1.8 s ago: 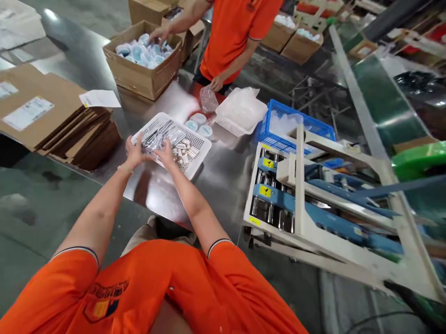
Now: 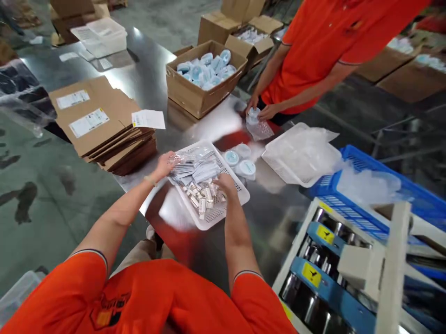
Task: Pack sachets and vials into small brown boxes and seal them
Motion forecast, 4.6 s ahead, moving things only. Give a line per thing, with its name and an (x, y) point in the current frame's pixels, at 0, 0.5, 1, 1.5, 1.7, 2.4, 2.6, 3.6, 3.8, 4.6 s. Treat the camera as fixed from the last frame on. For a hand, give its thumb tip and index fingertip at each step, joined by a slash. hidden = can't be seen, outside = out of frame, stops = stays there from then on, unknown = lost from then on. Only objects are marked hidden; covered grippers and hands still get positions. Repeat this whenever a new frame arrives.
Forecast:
stack of white shipping labels: (148, 119) (128, 116) (103, 113) (75, 110) (46, 119) outside outside (61, 42) (87, 32) (89, 60)
left hand: (180, 161)/(176, 160) (124, 111)/(131, 107) (140, 119)/(146, 117) (68, 108)/(71, 116) (27, 113)/(26, 118) outside outside (54, 43)/(55, 42) (84, 34)/(85, 33) (87, 66)/(87, 61)

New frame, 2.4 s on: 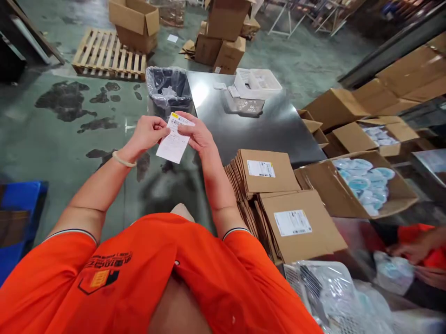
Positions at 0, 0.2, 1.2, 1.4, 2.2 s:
stack of white shipping labels: (174, 138) (177, 121) (230, 77) (251, 75) (226, 90)
left hand: (170, 131)/(167, 132) (173, 113)/(170, 112) (225, 74)/(226, 73) (246, 73)/(248, 72) (222, 91)/(223, 87)
right hand: (174, 119)/(177, 114) (179, 102)/(183, 100) (233, 127)/(234, 127) (230, 136)/(229, 137) (230, 139)/(229, 141)

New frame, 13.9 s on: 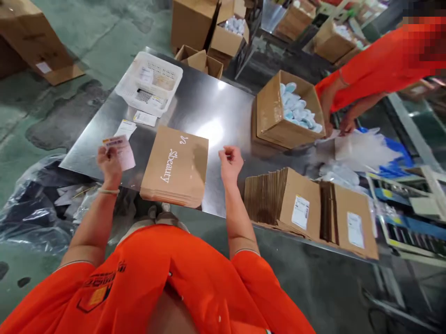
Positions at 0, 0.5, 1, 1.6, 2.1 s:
stack of white shipping labels: (121, 153) (148, 160) (132, 158) (135, 159) (124, 220)
left hand: (122, 139)/(116, 150) (151, 160)/(140, 154) (135, 155)/(122, 153) (124, 154)/(120, 157) (106, 200)/(102, 203)
right hand: (210, 152)/(210, 154) (158, 109)/(165, 116) (155, 68)/(158, 70) (134, 143)/(149, 143) (138, 198)/(142, 200)

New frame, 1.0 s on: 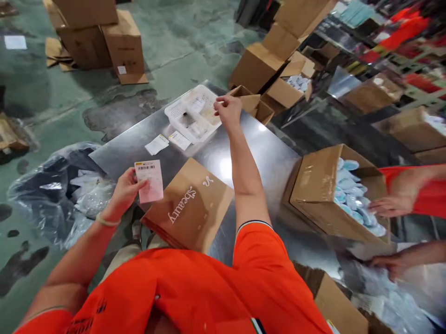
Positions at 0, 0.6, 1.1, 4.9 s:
stack of white shipping labels: (149, 181) (151, 189) (111, 247) (141, 252)
left hand: (153, 181)/(143, 172) (143, 181)/(139, 179) (106, 214)/(102, 214) (138, 229)/(137, 212)
right hand: (208, 104)/(210, 106) (157, 175)/(171, 179) (134, 233)/(137, 235) (142, 252)/(149, 246)

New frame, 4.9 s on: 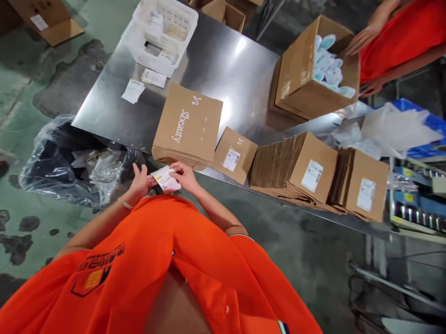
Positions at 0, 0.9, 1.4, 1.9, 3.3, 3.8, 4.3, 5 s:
stack of white shipping labels: (166, 179) (177, 176) (153, 172) (170, 171) (173, 177) hidden hidden (156, 177)
flat brown Sbeauty box: (188, 123) (188, 123) (189, 124) (247, 148) (239, 154) (239, 154) (239, 154) hidden
flat brown Sbeauty box: hidden hidden hidden (188, 126) (188, 126) (188, 126) (227, 143) (237, 154)
left hand: (155, 164)/(148, 159) (183, 174)/(181, 171) (157, 151)/(155, 143) (176, 169)/(174, 163) (181, 178)/(179, 173) unknown
right hand: (167, 174)/(170, 170) (197, 115)/(198, 113) (201, 124)/(213, 117) (259, 162)/(260, 162) (198, 127)/(196, 128) (177, 128)/(187, 115) (245, 154)/(242, 154) (159, 185)/(167, 184)

